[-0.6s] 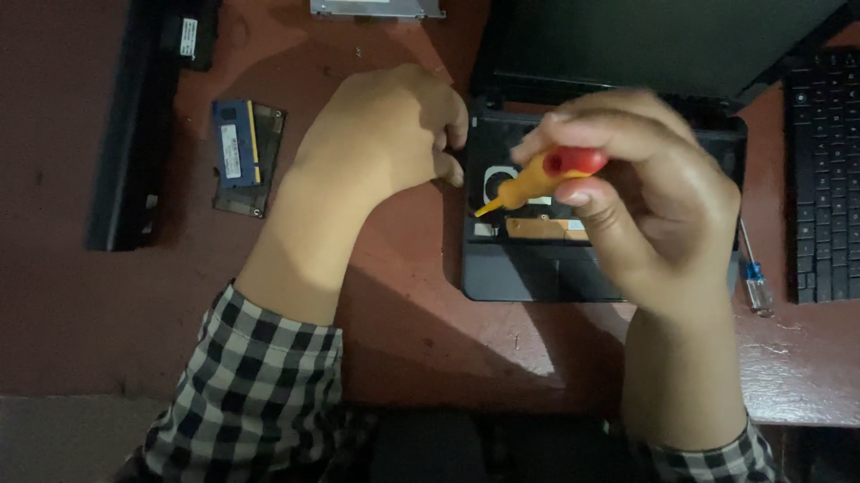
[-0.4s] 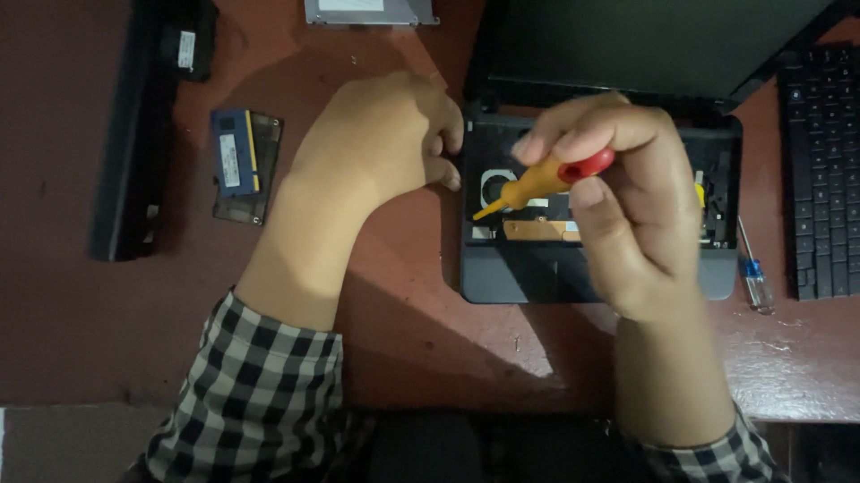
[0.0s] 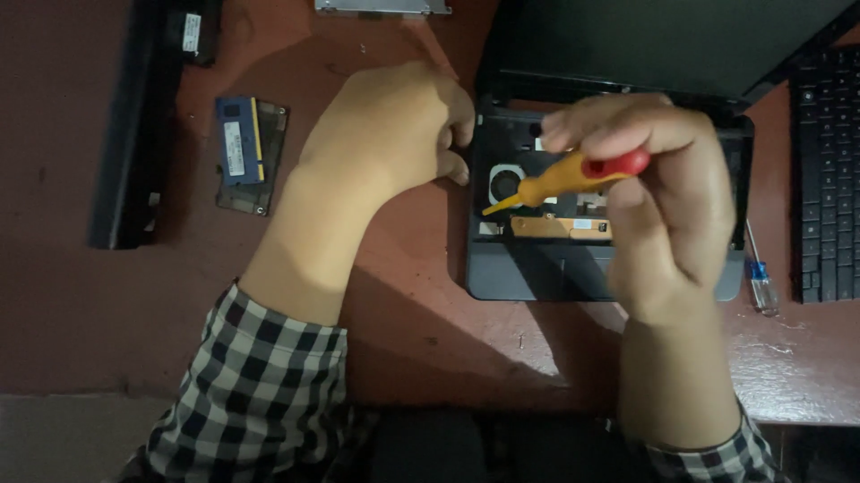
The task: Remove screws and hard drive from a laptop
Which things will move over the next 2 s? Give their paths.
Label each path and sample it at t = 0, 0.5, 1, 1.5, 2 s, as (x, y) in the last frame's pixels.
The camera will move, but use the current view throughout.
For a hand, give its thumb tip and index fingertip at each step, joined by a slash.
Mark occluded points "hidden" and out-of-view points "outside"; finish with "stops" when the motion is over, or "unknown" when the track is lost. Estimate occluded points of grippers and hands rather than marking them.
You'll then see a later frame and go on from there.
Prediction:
right hand: (622, 170)/(593, 148) (588, 194)/(586, 159) (577, 196)/(586, 156) (638, 178)/(601, 150) (598, 189)/(598, 161)

